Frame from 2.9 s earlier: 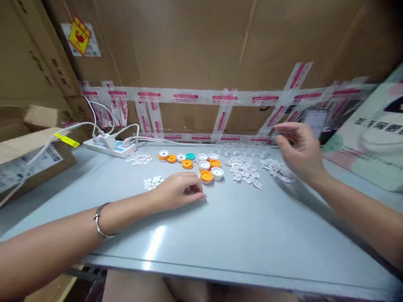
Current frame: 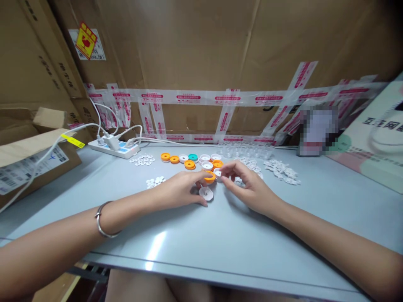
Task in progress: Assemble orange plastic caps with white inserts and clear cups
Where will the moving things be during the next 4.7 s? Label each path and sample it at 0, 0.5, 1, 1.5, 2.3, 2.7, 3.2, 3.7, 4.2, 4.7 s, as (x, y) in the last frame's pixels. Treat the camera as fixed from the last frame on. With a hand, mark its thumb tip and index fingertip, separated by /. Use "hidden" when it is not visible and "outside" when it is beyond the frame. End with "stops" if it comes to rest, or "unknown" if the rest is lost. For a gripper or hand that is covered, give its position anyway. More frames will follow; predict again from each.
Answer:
orange plastic cap: (209, 178) (209, 178) (209, 178) (209, 178) (209, 178) (209, 178) (209, 178) (209, 178) (209, 178) (201, 166)
small white curved clip: hidden hidden hidden hidden hidden (144, 166) (155, 154) (204, 184) hidden hidden
white plastic wheel: (219, 173) (219, 173) (219, 173) (219, 173) (219, 173) (219, 173) (219, 173) (219, 173) (219, 173) (217, 162)
left hand: (207, 205)/(215, 181) (203, 196)/(208, 184) (147, 165)/(150, 164) (144, 172)/(145, 174) (142, 170)/(141, 172) (144, 168)/(144, 168) (154, 157)/(154, 159) (201, 183)/(205, 187) (203, 188)/(207, 193) (200, 189)/(204, 195)
right hand: (222, 178)/(219, 175) (210, 196)/(206, 191) (210, 201)/(203, 190) (211, 200)/(205, 193) (211, 199)/(205, 191) (211, 196)/(204, 188) (211, 197)/(203, 189) (211, 199)/(202, 189) (208, 200)/(205, 183) (211, 178)/(204, 177)

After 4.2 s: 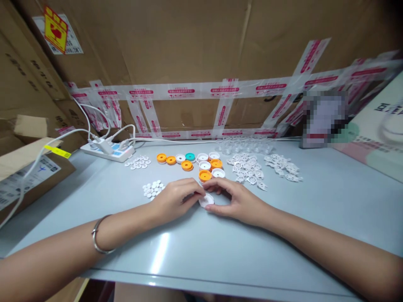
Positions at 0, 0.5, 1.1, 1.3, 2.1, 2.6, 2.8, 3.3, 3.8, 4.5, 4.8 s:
white round wheel half: (207, 200) (206, 201) (208, 202) (208, 201) (209, 199) (208, 193) (209, 193) (208, 194) (207, 191) stops
orange plastic cap: (205, 175) (198, 170) stops
white plastic wheel: (219, 174) (215, 164) stops
left hand: (200, 195)/(205, 200) (198, 197)/(202, 202) (202, 195)/(207, 199) (205, 197)/(208, 200) (205, 198)/(210, 197) (202, 197)/(209, 194) (202, 198)/(210, 196) (203, 198)/(211, 196) (202, 196)/(210, 195) (201, 198)/(208, 194) (164, 182)/(168, 183)
right hand: (206, 208)/(202, 189) (209, 182)/(201, 181) (212, 213)/(206, 195) (211, 209)/(206, 199) (211, 205)/(205, 196) (213, 198)/(209, 193) (213, 198)/(208, 193) stops

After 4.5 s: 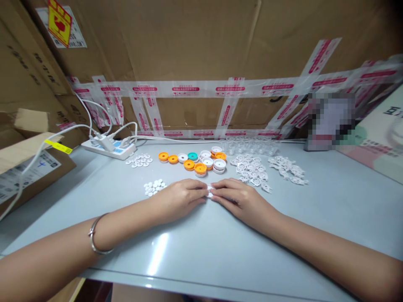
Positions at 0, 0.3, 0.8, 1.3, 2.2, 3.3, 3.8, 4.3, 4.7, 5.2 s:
left hand: (205, 198)/(212, 194) (167, 181)/(170, 182) (171, 182)/(172, 187) (204, 192)/(206, 195) (168, 193)/(170, 193) (206, 192)/(209, 193) (203, 195)/(210, 197) (203, 195)/(210, 197) (203, 195)/(209, 197) (197, 181)/(204, 175)
right hand: (214, 196)/(207, 196) (215, 196)/(208, 195) (215, 196)/(209, 191) (214, 197)/(208, 192) (214, 197)/(208, 191) (220, 191)/(211, 192) (219, 191)/(209, 194) (219, 192)/(209, 196) (218, 196)/(211, 195) (215, 198)/(212, 189)

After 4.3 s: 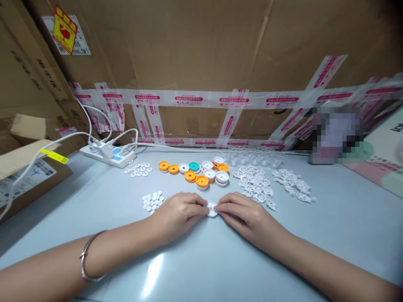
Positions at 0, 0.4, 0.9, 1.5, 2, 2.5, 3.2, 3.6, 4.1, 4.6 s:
white round wheel half: (212, 210) (212, 210) (211, 208) (213, 207) (220, 199) (224, 197) (223, 202) (224, 204) (224, 205) (225, 208)
orange plastic cap: (202, 181) (202, 181) (202, 181) (203, 180) (205, 174) (213, 191) (215, 200) (218, 202) (218, 203) (219, 207)
left hand: (206, 213)/(212, 215) (205, 213)/(212, 215) (200, 197)/(207, 191) (206, 184)/(209, 181) (209, 179)/(210, 170) (215, 188)/(220, 186) (220, 199)/(223, 199) (224, 205)/(221, 199) (222, 214)/(222, 205) (222, 216)/(218, 209)
right hand: (223, 210)/(212, 214) (222, 215)/(214, 213) (219, 216)/(215, 206) (218, 216)/(215, 199) (222, 207)/(225, 194) (225, 206)/(231, 193) (222, 211)/(225, 196) (221, 213)/(224, 198) (220, 214)/(224, 197) (222, 217)/(227, 200)

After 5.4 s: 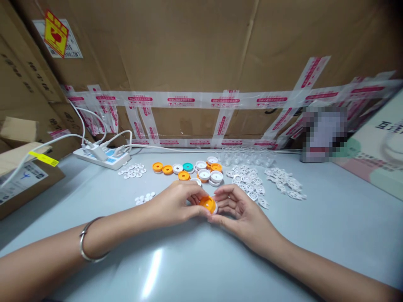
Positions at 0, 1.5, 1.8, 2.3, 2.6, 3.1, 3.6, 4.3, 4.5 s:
orange plastic cap: (208, 205) (207, 204) (200, 199) (191, 220) (191, 220) (191, 220) (191, 220) (191, 220) (189, 215)
left hand: (211, 217)/(210, 207) (215, 214)/(211, 206) (207, 207)/(203, 201) (204, 211)/(202, 204) (208, 212)/(205, 212) (203, 214)/(205, 212) (206, 208)/(210, 213) (206, 208)/(201, 195) (194, 224)/(198, 205)
right hand: (208, 217)/(217, 198) (209, 215)/(219, 196) (210, 213)/(220, 197) (209, 216)/(215, 202) (210, 219)/(211, 210) (212, 225)/(212, 221) (213, 225)/(214, 221) (217, 225)/(213, 220) (216, 217)/(219, 208)

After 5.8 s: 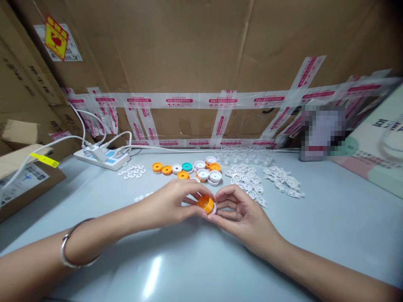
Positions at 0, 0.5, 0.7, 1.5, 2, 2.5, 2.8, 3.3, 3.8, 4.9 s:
flat white lattice insert: hidden hidden hidden hidden hidden (282, 178) (221, 200) (200, 190) (204, 186) (214, 199)
flat white lattice insert: hidden hidden hidden hidden hidden hidden hidden (238, 191) (238, 191) (220, 200)
left hand: (207, 213)/(217, 203) (209, 216)/(214, 206) (210, 218)/(216, 205) (204, 220)/(212, 204) (208, 219)/(210, 195) (216, 223)/(215, 192) (224, 214)/(218, 202) (203, 186)/(194, 189) (207, 191)/(204, 190) (213, 201)/(213, 196)
right hand: (209, 218)/(218, 203) (209, 219)/(217, 204) (209, 218)/(219, 202) (274, 173)/(278, 176) (279, 188)/(280, 187) (278, 181)/(280, 182) (235, 205)/(232, 209) (241, 183)/(244, 182) (237, 190)/(240, 193) (218, 203)/(211, 194)

